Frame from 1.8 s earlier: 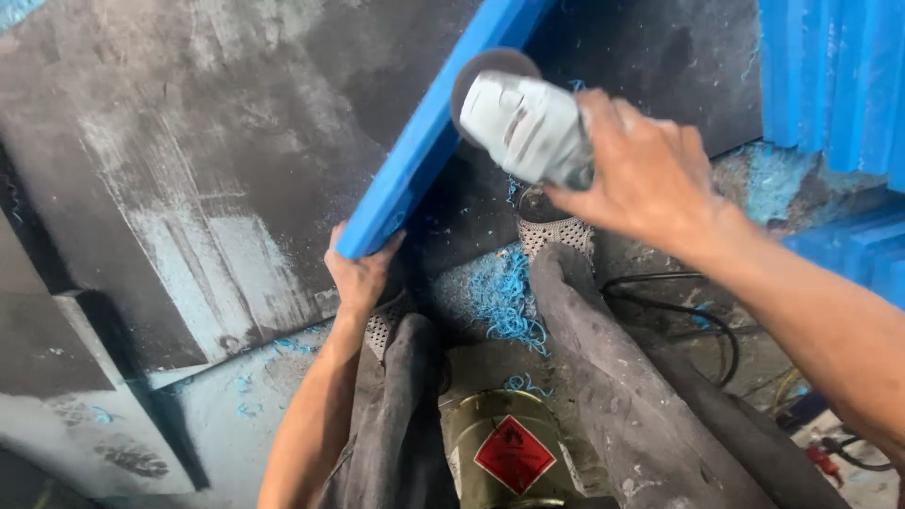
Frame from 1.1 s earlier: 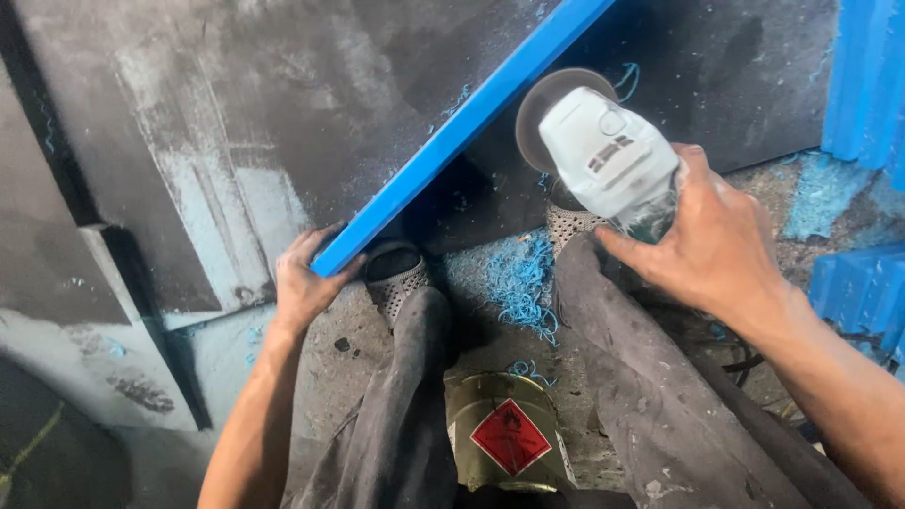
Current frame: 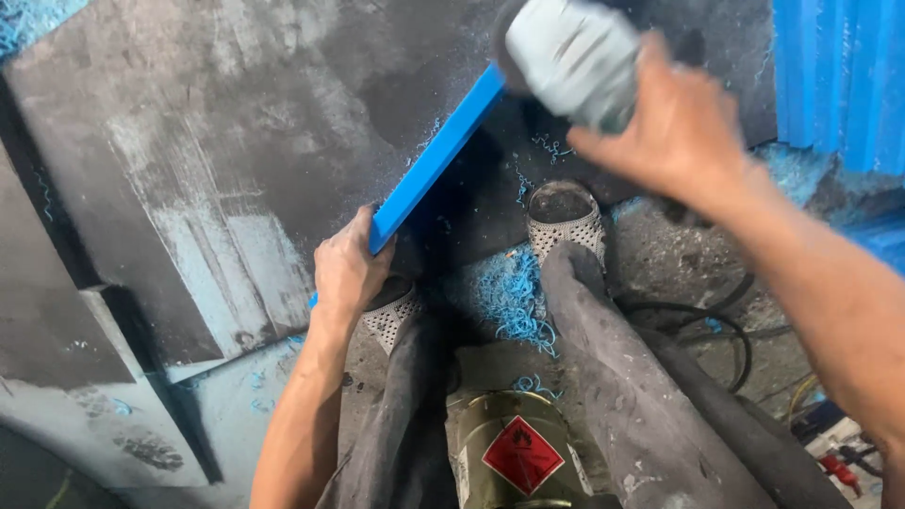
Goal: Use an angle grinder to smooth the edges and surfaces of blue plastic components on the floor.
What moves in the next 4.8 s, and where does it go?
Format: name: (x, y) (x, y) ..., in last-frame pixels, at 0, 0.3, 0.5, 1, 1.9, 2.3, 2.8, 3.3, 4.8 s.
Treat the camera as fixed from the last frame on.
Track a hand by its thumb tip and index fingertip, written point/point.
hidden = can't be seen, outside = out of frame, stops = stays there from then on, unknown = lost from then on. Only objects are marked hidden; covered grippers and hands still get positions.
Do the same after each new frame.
angle grinder: (608, 85) (737, 33) (730, 25) (741, 10) (436, 237) (619, 97) (379, 292) (374, 322) (788, 4)
blue plastic panel: (452, 139) (465, 122) (478, 115) (464, 99) (410, 140) (456, 105) (414, 150) (393, 176) (474, 120)
left hand: (391, 234)/(376, 221) (390, 241)/(374, 211) (389, 245)/(371, 223) (355, 252)/(329, 232) (339, 259)/(323, 238) (359, 252)/(334, 228) (333, 268)/(321, 240) (336, 266)/(319, 248) (362, 263)/(340, 243)
right hand: (577, 146)/(633, 65) (685, 38)/outside (684, 55)/outside (705, 52)/(700, 52) (448, 285)/(441, 205) (596, 157)/(631, 79) (398, 327)/(374, 254) (398, 353)/(365, 283) (748, 63)/outside

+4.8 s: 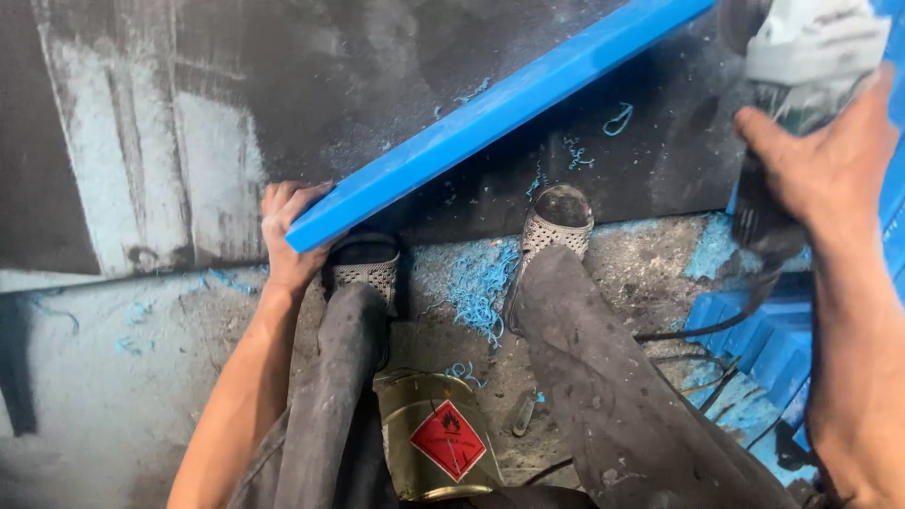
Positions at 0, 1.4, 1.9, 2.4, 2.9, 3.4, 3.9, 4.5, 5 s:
angle grinder: (799, 99) (828, 64) (463, 163) (553, 43) outside outside outside (796, 407) outside
blue plastic panel: (512, 106) (494, 107) (530, 97) (425, 153) (470, 121) (504, 90) (586, 191) (502, 242) (590, 248)
left hand: (344, 217)/(325, 188) (342, 223)/(321, 193) (350, 213)/(340, 183) (338, 211)/(328, 182) (317, 231)/(312, 199) (417, 151)/(397, 101) (530, 254)/(505, 216) (566, 276)/(556, 205) (555, 287)/(566, 231)
right hand: (758, 134)/(841, 89) (785, 98)/(851, 44) (473, 224)/(469, 122) (532, 94)/(558, 46) (824, 14)/outside (892, 157)/outside (872, 314)/outside (741, 504)/outside (862, 487)/outside

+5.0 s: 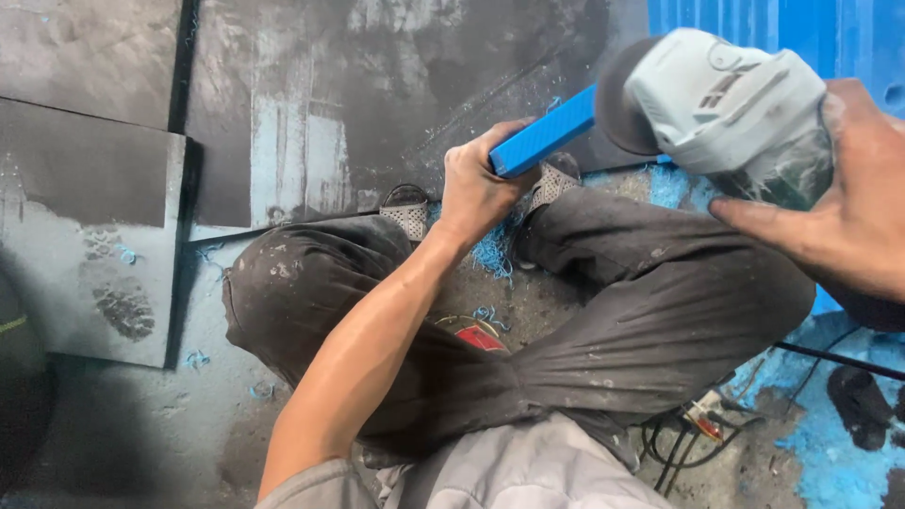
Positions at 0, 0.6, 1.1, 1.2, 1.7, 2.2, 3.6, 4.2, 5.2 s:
angle grinder: (756, 141) (765, 106) (669, 186) (650, 185) (776, 147) (736, 160) (814, 64) (768, 76) (557, 100)
blue plastic panel: (549, 131) (557, 142) (511, 174) (503, 175) (550, 153) (543, 163) (557, 180) (532, 33) (481, 85)
left hand: (537, 164)/(534, 123) (546, 174)/(540, 128) (544, 179)/(537, 138) (547, 180)/(538, 133) (540, 185)/(534, 139) (538, 189)/(534, 146) (533, 200)/(531, 153) (502, 54)/(507, 19) (385, 149)/(362, 128)
right hand: (723, 207)/(778, 115) (716, 177)/(778, 93) (667, 257)/(723, 139) (650, 260)/(707, 135) (739, 216)/(792, 118) (712, 235)/(773, 148) (788, 123)/(820, 41) (738, 101)/(769, 64) (551, 143)/(572, 85)

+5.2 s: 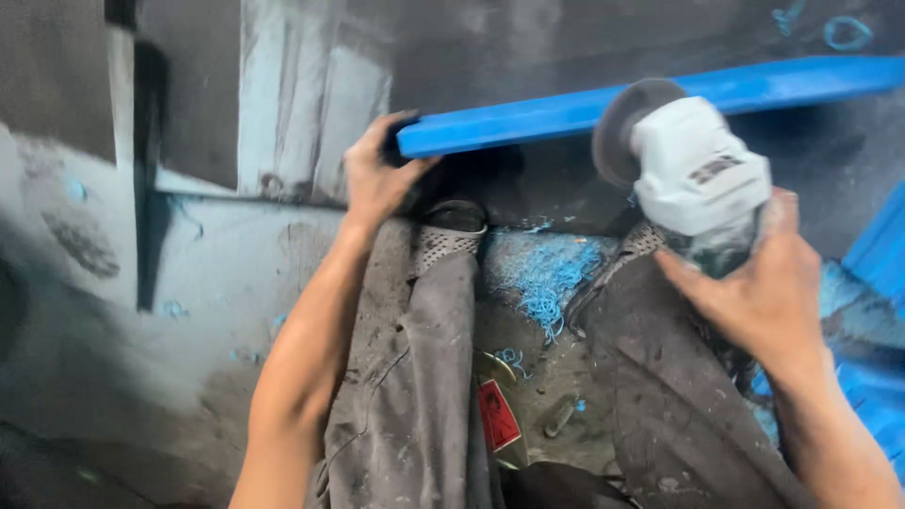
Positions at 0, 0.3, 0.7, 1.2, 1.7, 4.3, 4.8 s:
angle grinder: (704, 205) (532, 192) (492, 187) (742, 199) outside hidden outside
blue plastic panel: (601, 110) (620, 119) (602, 123) (628, 126) (645, 119) (799, 339) (673, 365)
left hand: (436, 158)/(414, 119) (425, 149)/(417, 114) (437, 146)/(421, 120) (454, 155)/(435, 124) (464, 149)/(443, 126) (716, 374)/(751, 316) (704, 386)/(745, 344)
right hand: (663, 261)/(741, 194) (518, 241)/(559, 160) (493, 237)/(516, 154) (698, 240)/(791, 185) outside unknown

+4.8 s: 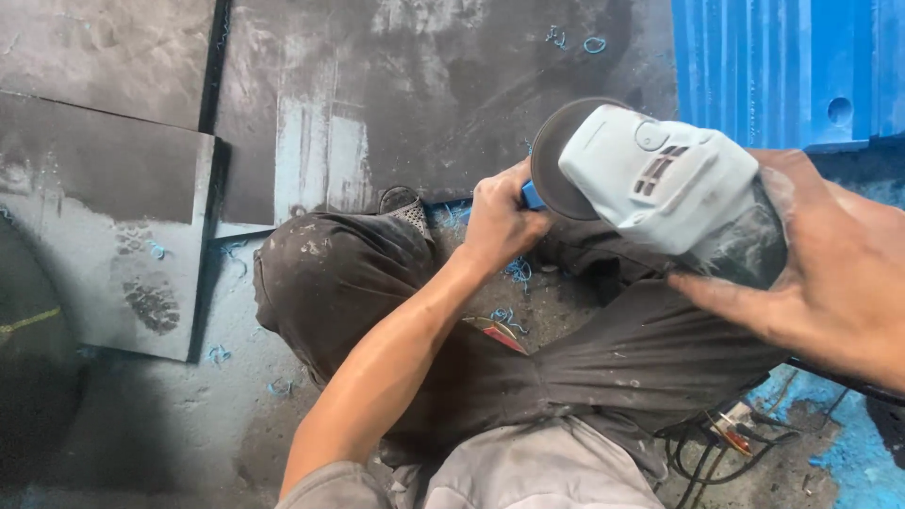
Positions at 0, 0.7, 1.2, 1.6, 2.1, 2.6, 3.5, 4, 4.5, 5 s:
angle grinder: (700, 209) (693, 216) (712, 202) (682, 214) (699, 203) (699, 236) (679, 226) (741, 193) (689, 227) (728, 205)
blue plastic panel: (532, 195) (529, 199) (550, 198) (535, 211) (547, 207) (537, 206) (523, 218) (549, 194) (531, 217) (544, 204)
left hand: (555, 201)/(555, 158) (562, 210)/(553, 158) (559, 215)/(557, 163) (562, 220)/(557, 176) (560, 219)/(557, 180) (559, 217)/(556, 167) (547, 224)/(548, 181) stops
right hand: (682, 280)/(729, 161) (679, 282)/(721, 166) (687, 278)/(735, 170) (667, 281)/(715, 171) (673, 271)/(719, 164) (678, 298)/(725, 192) (674, 291)/(713, 190) (714, 261)/(762, 169) (675, 291)/(727, 185) (702, 266)/(755, 170)

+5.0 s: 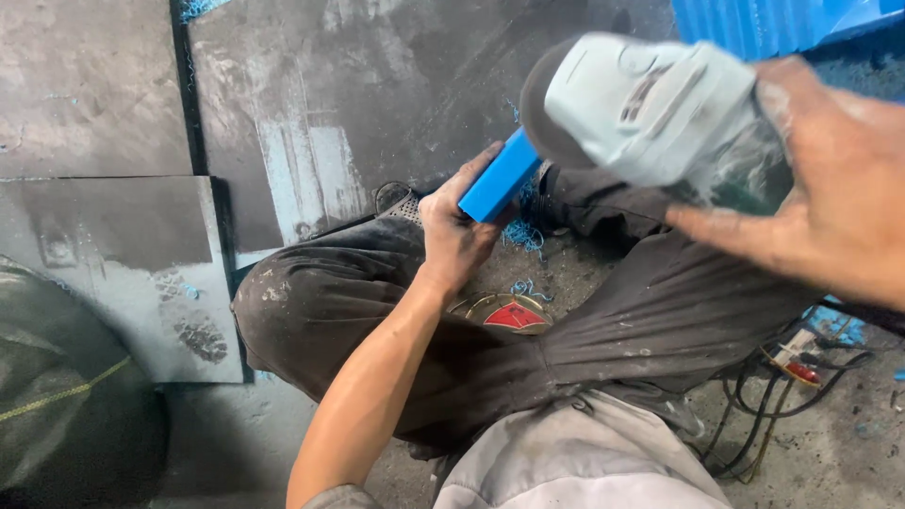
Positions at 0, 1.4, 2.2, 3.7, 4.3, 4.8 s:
angle grinder: (693, 134) (746, 85) (692, 151) hidden hidden hidden
blue plastic panel: (501, 175) (508, 163) (544, 130) (531, 12) (488, 91) (508, 86)
left hand: (513, 198)/(495, 145) (507, 191)/(487, 148) (500, 173)/(480, 138) (521, 68)/(499, 53) (478, 115)/(479, 99) (394, 203)/(363, 165)
right hand: (676, 214)/(718, 82) (711, 172)/(753, 42) (702, 164)/(665, 130) unknown

